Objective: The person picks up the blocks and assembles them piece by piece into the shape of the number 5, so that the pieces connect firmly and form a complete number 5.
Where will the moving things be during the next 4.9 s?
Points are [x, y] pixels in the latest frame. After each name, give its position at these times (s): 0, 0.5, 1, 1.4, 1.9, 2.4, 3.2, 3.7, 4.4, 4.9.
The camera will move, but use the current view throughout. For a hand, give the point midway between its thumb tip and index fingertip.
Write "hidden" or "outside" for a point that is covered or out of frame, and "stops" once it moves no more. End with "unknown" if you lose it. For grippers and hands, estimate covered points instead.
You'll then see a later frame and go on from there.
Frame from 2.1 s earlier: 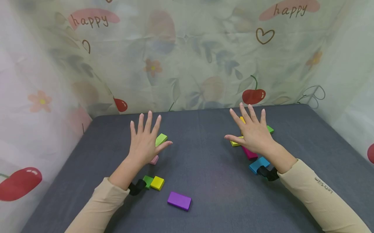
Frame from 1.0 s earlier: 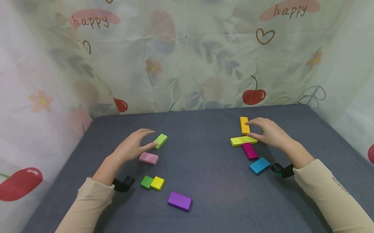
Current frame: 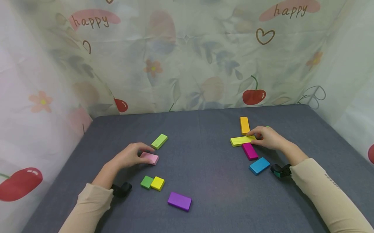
long yellow block: [244, 140] [244, 140] [243, 140] [243, 138] [238, 135] [226, 135] [213, 137] [209, 136] [206, 133] [206, 133]
right hand: [246, 138] [246, 139] [247, 139] [246, 137] [242, 135] [230, 134] [217, 136] [212, 134] [209, 132] [210, 131]

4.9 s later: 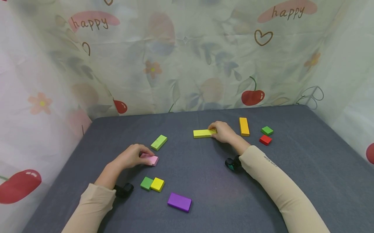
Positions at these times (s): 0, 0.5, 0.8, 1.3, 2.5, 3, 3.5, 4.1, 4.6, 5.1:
light pink block: [149, 159] [149, 159] [149, 159] [160, 151] [183, 135] [186, 135] [187, 136] [188, 137] stops
left hand: [154, 158] [154, 157] [154, 158] [164, 152] [185, 133] [187, 133] [188, 134] stops

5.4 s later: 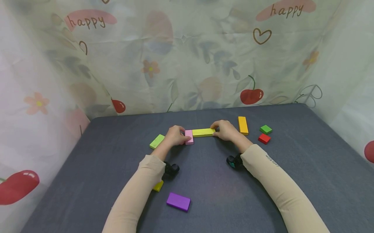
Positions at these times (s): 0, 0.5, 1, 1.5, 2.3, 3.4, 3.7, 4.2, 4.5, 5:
small green square block: [266, 129] [266, 129] [266, 129] [266, 129] [266, 129] [264, 127] [260, 125] [253, 125] [246, 126] [235, 128]

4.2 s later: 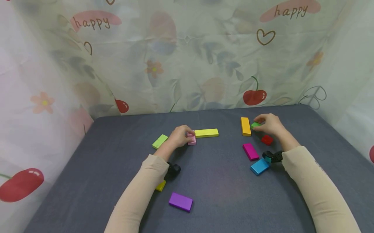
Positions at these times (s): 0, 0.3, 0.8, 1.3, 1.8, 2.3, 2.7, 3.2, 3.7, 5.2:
small green square block: [256, 126] [249, 127] [238, 129] [231, 131] [227, 132] [225, 132] [223, 132] stops
right hand: [251, 124] [244, 125] [234, 127] [228, 129] [224, 130] [222, 130] stops

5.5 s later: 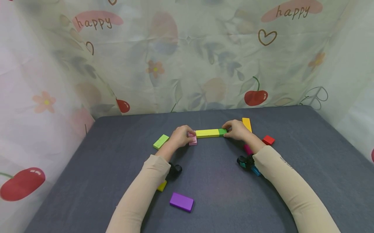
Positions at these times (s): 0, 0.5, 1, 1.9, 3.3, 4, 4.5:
lime green block: [161, 142] [161, 142] [161, 142] [161, 142] [162, 142] [169, 143] [177, 145]
left hand: [195, 137] [195, 137] [195, 137] [195, 136] [166, 138] [173, 138] [181, 141]

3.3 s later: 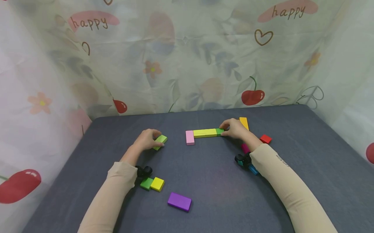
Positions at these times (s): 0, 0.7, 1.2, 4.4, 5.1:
lime green block: [160, 142] [166, 143] [175, 145] [191, 151] [192, 151]
left hand: [163, 138] [170, 139] [179, 141] [190, 153] [190, 153]

